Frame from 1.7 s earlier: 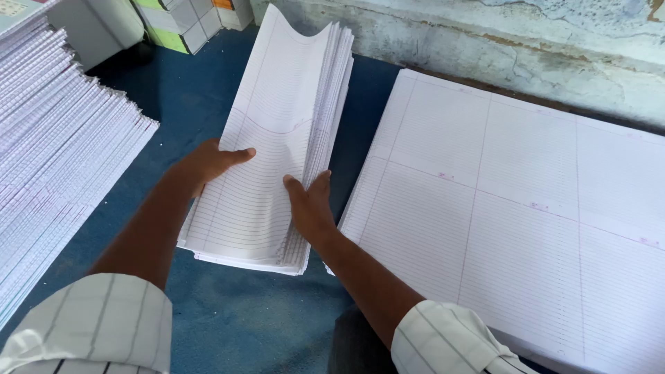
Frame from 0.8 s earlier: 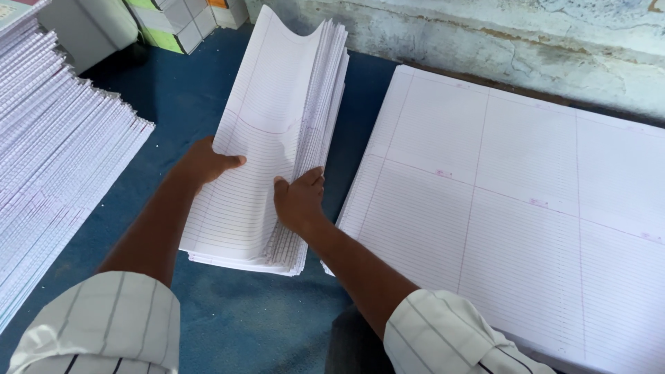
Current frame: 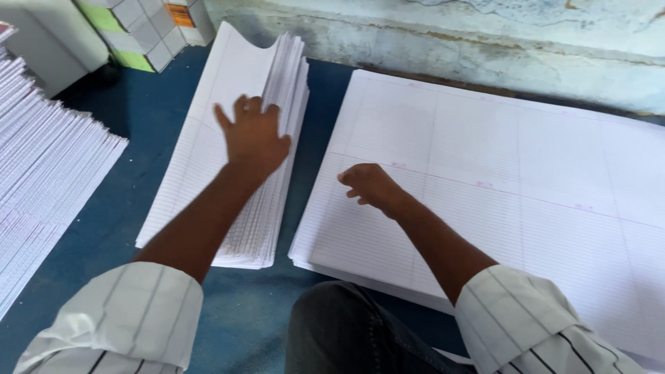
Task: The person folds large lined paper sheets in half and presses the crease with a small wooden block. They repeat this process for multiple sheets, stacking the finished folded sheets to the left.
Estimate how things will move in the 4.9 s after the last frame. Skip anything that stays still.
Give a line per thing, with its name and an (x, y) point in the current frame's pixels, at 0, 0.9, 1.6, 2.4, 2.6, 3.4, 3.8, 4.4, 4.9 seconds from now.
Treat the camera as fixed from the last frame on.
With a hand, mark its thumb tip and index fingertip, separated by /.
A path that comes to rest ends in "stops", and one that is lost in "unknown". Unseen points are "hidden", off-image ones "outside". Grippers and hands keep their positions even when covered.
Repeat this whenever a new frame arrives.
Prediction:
bunch of large lined paper sheets: (516, 195) (516, 195) (516, 195) (516, 208) (515, 208) (524, 211) (537, 214) (558, 216) (559, 215)
left hand: (284, 143)/(271, 113) (480, 272)/(474, 242) (562, 310)/(577, 291) outside outside outside outside outside outside
right hand: (339, 175)/(342, 178) (545, 269)/(546, 248) outside outside outside outside outside outside outside

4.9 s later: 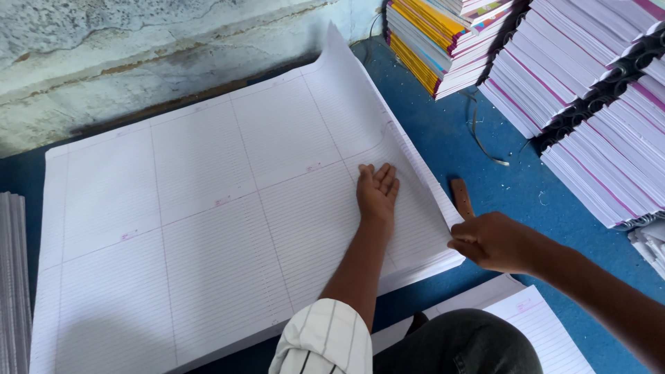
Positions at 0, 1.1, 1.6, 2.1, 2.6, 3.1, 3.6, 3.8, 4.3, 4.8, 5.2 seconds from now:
left hand: (361, 166)/(373, 166) (360, 124)/(363, 132) (383, 134)/(360, 136) (384, 152)/(368, 125) (392, 137)/(378, 135) (388, 142)/(385, 134) (390, 138)/(381, 136) (388, 141)/(385, 137) (378, 144)/(377, 155) (367, 136)/(344, 128) (382, 139)/(362, 131)
right hand: (450, 247)/(455, 249) (455, 251)/(454, 249) (460, 252)/(462, 250) (457, 251)/(456, 249) (458, 253)/(456, 250) (458, 253)/(456, 250) (456, 251)/(453, 248) (457, 253)/(456, 251) (448, 251)/(475, 244) (411, 160)/(417, 163) (425, 167)/(426, 166)

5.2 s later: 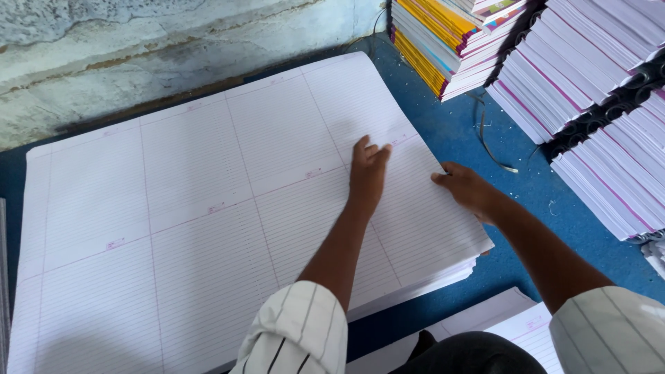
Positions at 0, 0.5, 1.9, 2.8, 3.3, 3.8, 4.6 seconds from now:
bunch of large lined paper sheets: (253, 198) (261, 198) (249, 201) (226, 216) (194, 221) (166, 231) (144, 238)
left hand: (389, 146)/(367, 137) (454, 286)/(438, 216) (381, 153)/(373, 177) (255, 197)/(252, 204) (177, 238)/(171, 243) (109, 266)/(100, 272) (51, 287)/(39, 293)
right hand: (434, 176)/(434, 174) (440, 180)/(444, 174) (394, 183)/(403, 183) (289, 217)/(322, 217) (281, 217)/(299, 182) (236, 226)/(259, 182) (208, 232)/(224, 186)

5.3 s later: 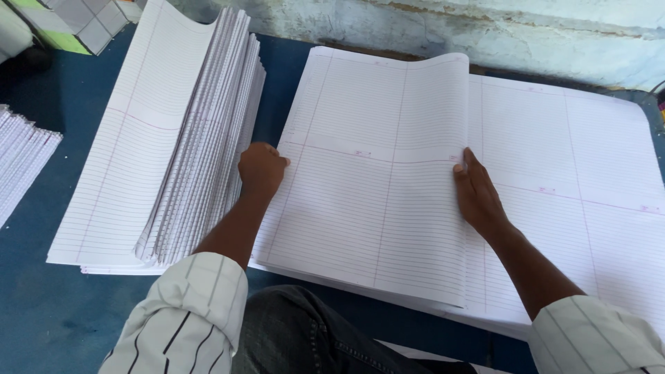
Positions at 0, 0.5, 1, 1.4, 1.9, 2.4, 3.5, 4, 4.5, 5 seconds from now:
small dark wooden block: hidden hidden hidden hidden hidden hidden outside (576, 197) (490, 240) (496, 213)
left hand: (288, 160)/(275, 157) (282, 158)/(275, 158) (277, 158)/(271, 159) (282, 154)/(282, 147) (329, 170)/(308, 155) (337, 162)/(340, 149) (366, 186)/(395, 153) (381, 195)/(396, 153) (396, 210)/(401, 156) (397, 209)/(399, 152)
right hand: (459, 165)/(469, 152) (450, 170)/(464, 152) (436, 177)/(453, 148) (434, 180)/(447, 154) (442, 175)/(451, 155) (580, 210)/(589, 205) outside (551, 198)/(542, 166) (465, 245)/(446, 219) (475, 218)/(465, 195)

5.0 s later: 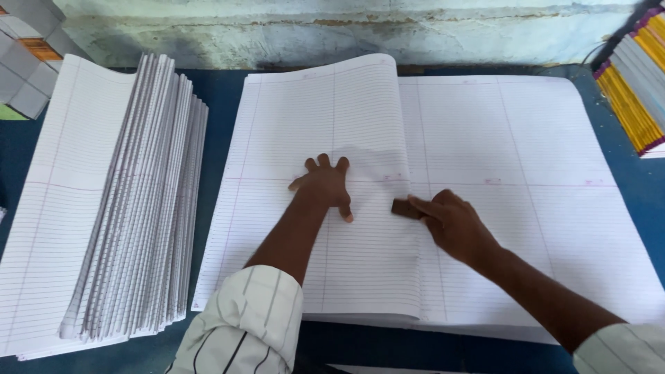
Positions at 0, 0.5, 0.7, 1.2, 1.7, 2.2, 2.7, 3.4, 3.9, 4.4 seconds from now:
small dark wooden block: (428, 215) (399, 115) (398, 96) (397, 67) (396, 59) (405, 83) (432, 161) (488, 311) outside outside
left hand: (348, 222)/(343, 165) (348, 222)/(347, 160) (348, 223)/(349, 161) (348, 224)/(348, 160) (347, 224)/(348, 161) (346, 224)/(346, 161) (349, 223)/(333, 186) (349, 217)/(332, 199) stops
right hand: (423, 219)/(410, 197) (413, 145)/(410, 125) (412, 127)/(410, 108) (408, 99)/(409, 80) (406, 93)/(409, 72) (406, 120)/(405, 101) (413, 168)/(407, 145) (418, 230)/(404, 208) (432, 278)/(408, 256) (438, 300)/(413, 283)

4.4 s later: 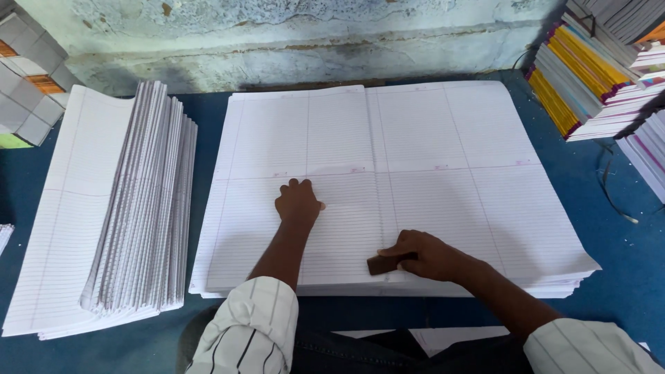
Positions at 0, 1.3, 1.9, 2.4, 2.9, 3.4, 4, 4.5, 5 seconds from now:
bunch of large lined paper sheets: (294, 179) (296, 178) (294, 179) (292, 179) (334, 178) (369, 178) (353, 177) (349, 177) (341, 178)
small dark wooden block: (401, 261) (484, 201) (475, 201) stops
left hand: (324, 208)/(307, 195) (323, 207)/(307, 193) (323, 207)/(306, 190) (315, 201)/(301, 189) (267, 203)/(248, 206) (291, 203)/(287, 192) (297, 206)/(294, 195) (304, 203)/(297, 194) (303, 198)/(298, 193)
right hand: (402, 269)/(379, 256) (468, 198)/(469, 175) (371, 205)/(386, 187) (364, 190)/(363, 194) (407, 182)/(404, 189) (434, 177)/(438, 177) (392, 189)/(402, 170) (372, 204)/(390, 173) (342, 208)/(357, 179)

